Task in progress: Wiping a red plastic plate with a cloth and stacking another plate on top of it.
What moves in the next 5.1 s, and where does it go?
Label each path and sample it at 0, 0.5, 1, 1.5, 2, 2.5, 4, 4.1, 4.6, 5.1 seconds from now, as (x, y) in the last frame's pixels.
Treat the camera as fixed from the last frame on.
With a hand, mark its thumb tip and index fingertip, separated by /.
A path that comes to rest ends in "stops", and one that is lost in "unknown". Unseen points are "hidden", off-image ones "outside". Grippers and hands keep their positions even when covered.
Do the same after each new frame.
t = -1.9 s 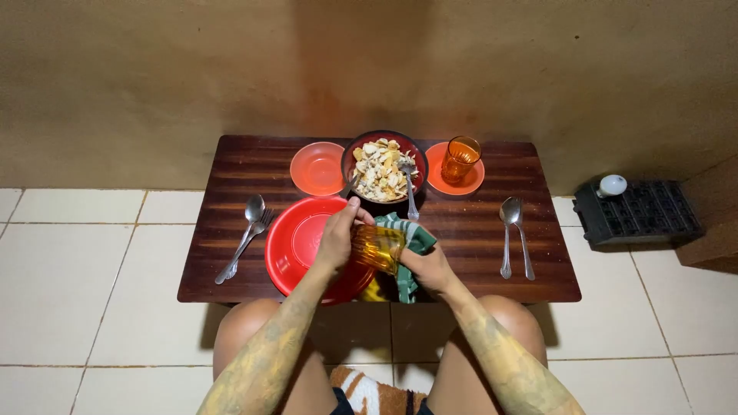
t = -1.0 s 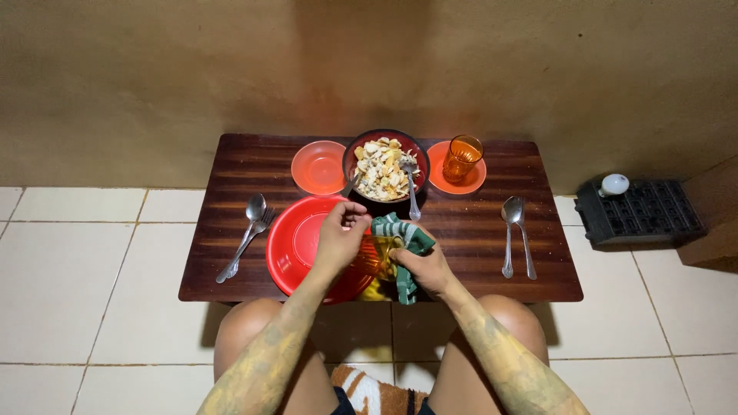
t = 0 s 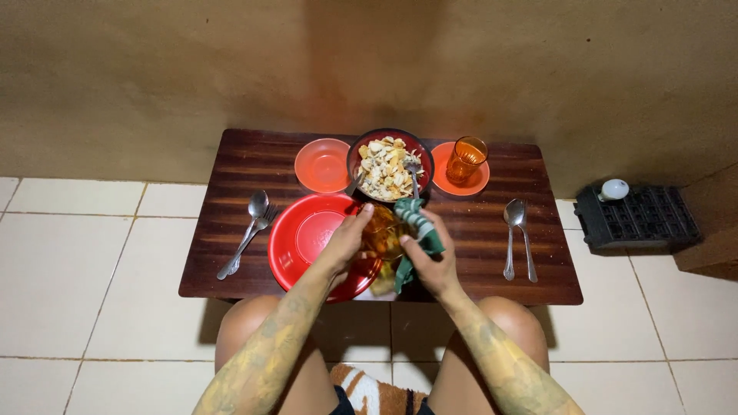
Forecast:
amber ribbed drinking glass: (384, 233) (371, 243) (390, 252) (385, 246) (376, 237) (385, 247) (380, 237) (380, 237) (377, 233) (377, 232)
green striped cloth: (417, 234) (399, 240) (417, 230) (412, 231) stops
left hand: (373, 200)/(368, 215) (376, 203)/(384, 219) (405, 227)/(397, 220) (395, 208)/(395, 213) (383, 201)/(378, 203) (402, 230)/(391, 218) (396, 208)/(391, 207) (393, 208)/(388, 206) (391, 210)/(385, 203) (387, 219)/(383, 200)
right hand: (404, 237)/(411, 212) (389, 255)/(396, 220) (422, 222)/(419, 202) (413, 225)/(415, 204) (401, 233)/(404, 209) (406, 229)/(411, 207) (398, 236)/(409, 210) stops

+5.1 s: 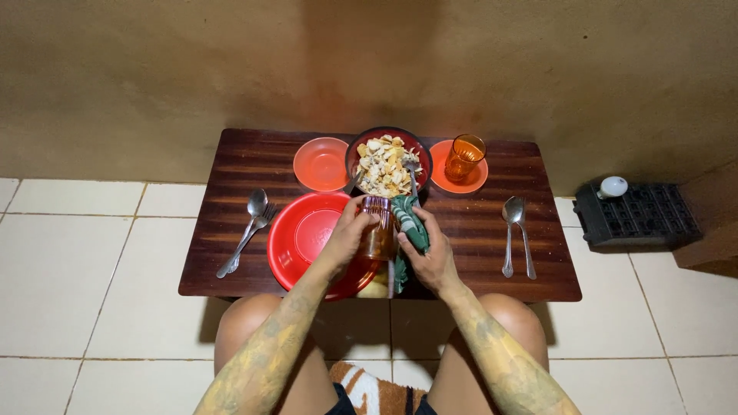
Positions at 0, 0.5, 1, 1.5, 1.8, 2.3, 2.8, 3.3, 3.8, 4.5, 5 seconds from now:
left hand: (385, 217)/(381, 198) (391, 217)/(387, 221) (391, 214)/(383, 217) (385, 208)/(383, 220) (382, 208)/(379, 219) (383, 208)/(377, 216) (371, 214)/(368, 219) (380, 205)/(385, 217) (377, 210)/(378, 219) (391, 220)/(383, 220) (395, 223)/(382, 217)

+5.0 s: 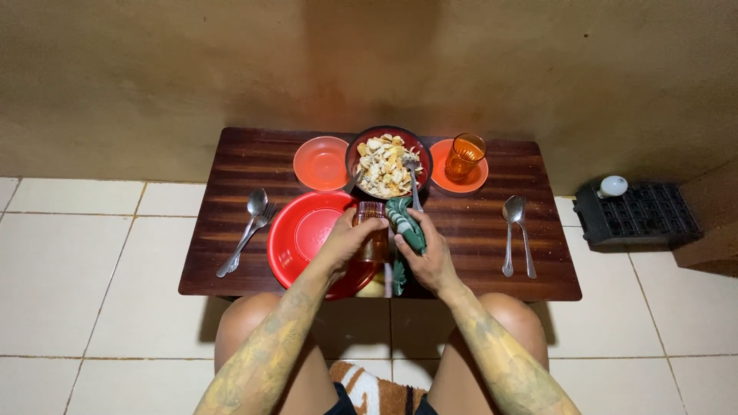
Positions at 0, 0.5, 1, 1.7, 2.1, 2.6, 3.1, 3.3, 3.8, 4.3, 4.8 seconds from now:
left hand: (395, 223)/(381, 217) (395, 224)/(380, 215) (391, 225)/(385, 219) (399, 226)/(390, 221) (399, 228)/(389, 219) (372, 201)/(375, 215) (377, 201)/(376, 214) (374, 200)/(374, 213) (369, 204)/(371, 216) (378, 203)/(377, 213) (377, 205)/(382, 219)

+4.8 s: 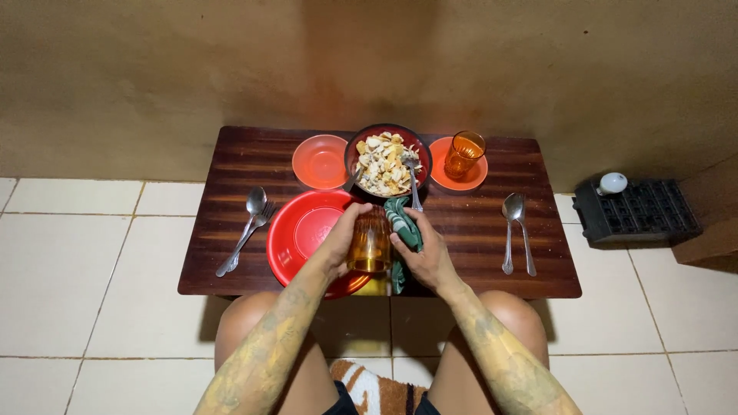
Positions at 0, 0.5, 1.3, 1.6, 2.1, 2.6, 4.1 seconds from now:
left hand: (377, 203)/(382, 217) (370, 201)/(378, 216) (369, 195)/(368, 211) stops

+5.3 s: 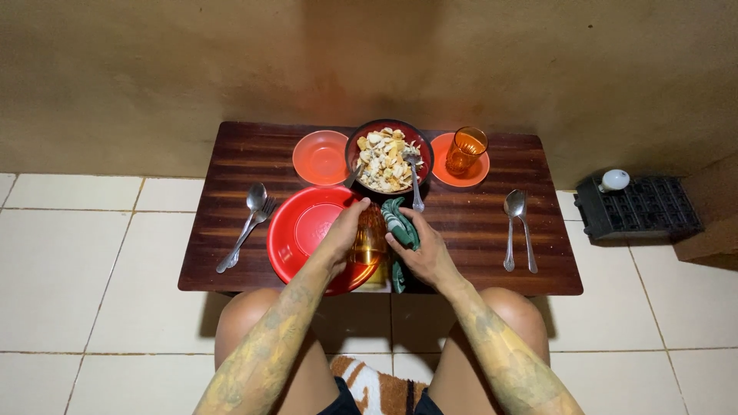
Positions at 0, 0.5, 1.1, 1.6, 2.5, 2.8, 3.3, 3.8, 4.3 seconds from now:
amber ribbed drinking glass: (369, 234) (369, 234) (368, 234) (369, 232) (379, 217) (355, 203) (270, 178) (262, 162) (299, 159)
left hand: (373, 193)/(367, 205) (374, 193)/(366, 205) (376, 193)/(365, 206) (382, 203)/(374, 212) (397, 228)/(375, 192) (374, 209)/(346, 178) (285, 173)/(246, 159) (276, 155)/(241, 153) (312, 154)/(278, 150)
right hand: (386, 236)/(397, 208) (386, 238)/(397, 210) (387, 237)/(398, 209) (388, 237)/(400, 207) (399, 228)/(410, 201) (388, 235)/(398, 209) (388, 238)/(399, 210) (383, 241)/(392, 213) (377, 247)/(387, 218)

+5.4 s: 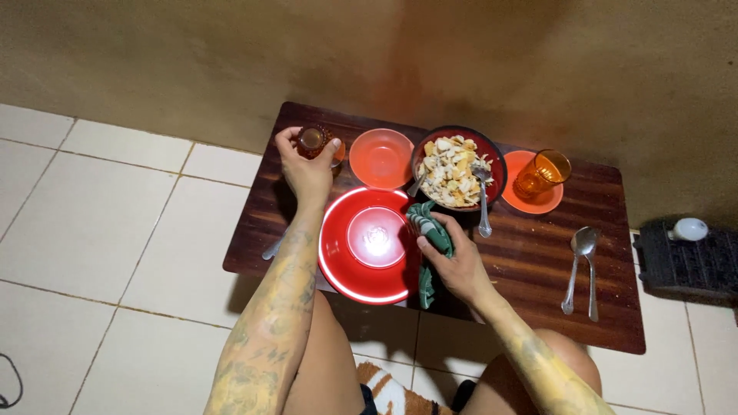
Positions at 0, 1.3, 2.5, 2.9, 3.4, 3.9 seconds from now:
amber ribbed drinking glass: (319, 145) (293, 153) (319, 167) stops
green striped cloth: (429, 237) (363, 187) (430, 268) (434, 276) (460, 244) (417, 287)
small orange saucer: (382, 159) (382, 159) (394, 185) (390, 190) (392, 199) (413, 210)
left hand: (337, 143)/(300, 131) (313, 149)/(282, 138) (359, 158)/(400, 159) (376, 170)/(395, 172) (404, 211)/(401, 165) (444, 249)/(431, 188)
right hand: (418, 240)/(427, 216) (364, 163)/(365, 176) (411, 246)/(409, 246) (421, 249)/(425, 252) (472, 226)/(455, 227) (412, 272)/(418, 237)

